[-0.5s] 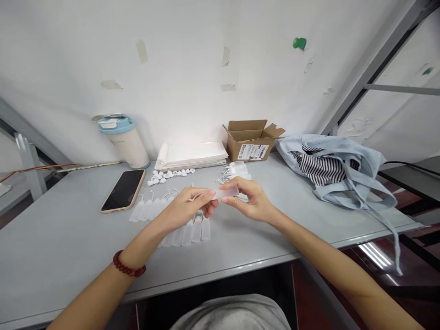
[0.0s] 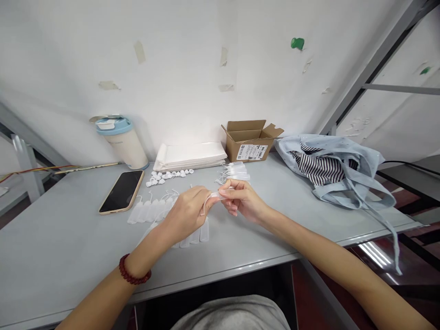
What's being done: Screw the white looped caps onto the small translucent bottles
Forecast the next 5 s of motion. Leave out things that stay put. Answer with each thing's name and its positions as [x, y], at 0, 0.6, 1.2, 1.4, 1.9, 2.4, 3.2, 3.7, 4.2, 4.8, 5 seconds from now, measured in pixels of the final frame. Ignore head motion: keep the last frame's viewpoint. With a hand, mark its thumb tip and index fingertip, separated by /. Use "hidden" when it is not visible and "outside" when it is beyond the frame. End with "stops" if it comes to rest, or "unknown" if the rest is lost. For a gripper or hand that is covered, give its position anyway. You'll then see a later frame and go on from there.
small translucent bottle: [222, 193] [245, 196] [245, 196] [245, 196] [245, 196] [245, 196] hidden hidden hidden hidden hidden
white looped cap: [212, 196] [233, 193] [233, 193] [233, 193] [233, 193] hidden hidden hidden hidden hidden hidden
small translucent bottle: [204, 231] [204, 231] [204, 231] [204, 231] [205, 230] [213, 207] [226, 183] [225, 184] [223, 188] [216, 191] [216, 192]
white cap: hidden hidden hidden hidden hidden [186, 172] [204, 188] hidden hidden hidden hidden
thin white looped tip: hidden [203, 210] [203, 210] [203, 210] [203, 210] [203, 210] [203, 210] [213, 208] hidden hidden hidden
left hand: [215, 197]/[210, 209] [180, 175]/[182, 176] [182, 174]/[184, 172] [183, 176]/[184, 173] [186, 172]/[186, 171] [189, 175]/[186, 174] [206, 189]/[205, 185] [210, 212]/[203, 220] [199, 188]/[199, 194] [205, 192]/[203, 197] [205, 192]/[205, 194]
right hand: [219, 192]/[226, 195] [242, 163]/[241, 162] [216, 191]/[218, 194] [203, 216]/[212, 216] [204, 226]/[217, 230] [213, 213]/[224, 215] [223, 187]/[227, 189] [223, 189]/[227, 190] [222, 193]/[223, 190] [219, 199]/[212, 186] [218, 201]/[214, 188]

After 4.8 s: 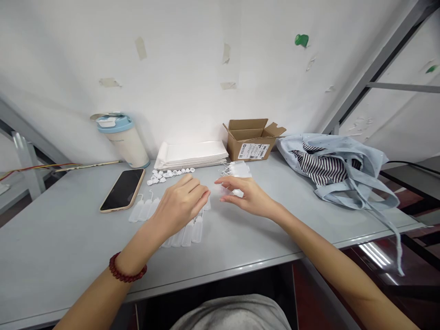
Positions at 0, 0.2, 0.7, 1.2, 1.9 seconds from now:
left hand: [207, 191]/[204, 196] [207, 191]/[206, 193] [216, 198]/[213, 201] [214, 192]/[212, 183] [220, 195]/[210, 198]
right hand: [221, 198]/[214, 185] [219, 200]/[216, 187] [222, 193]/[221, 183] [222, 196]/[218, 188] [221, 198]/[215, 195]

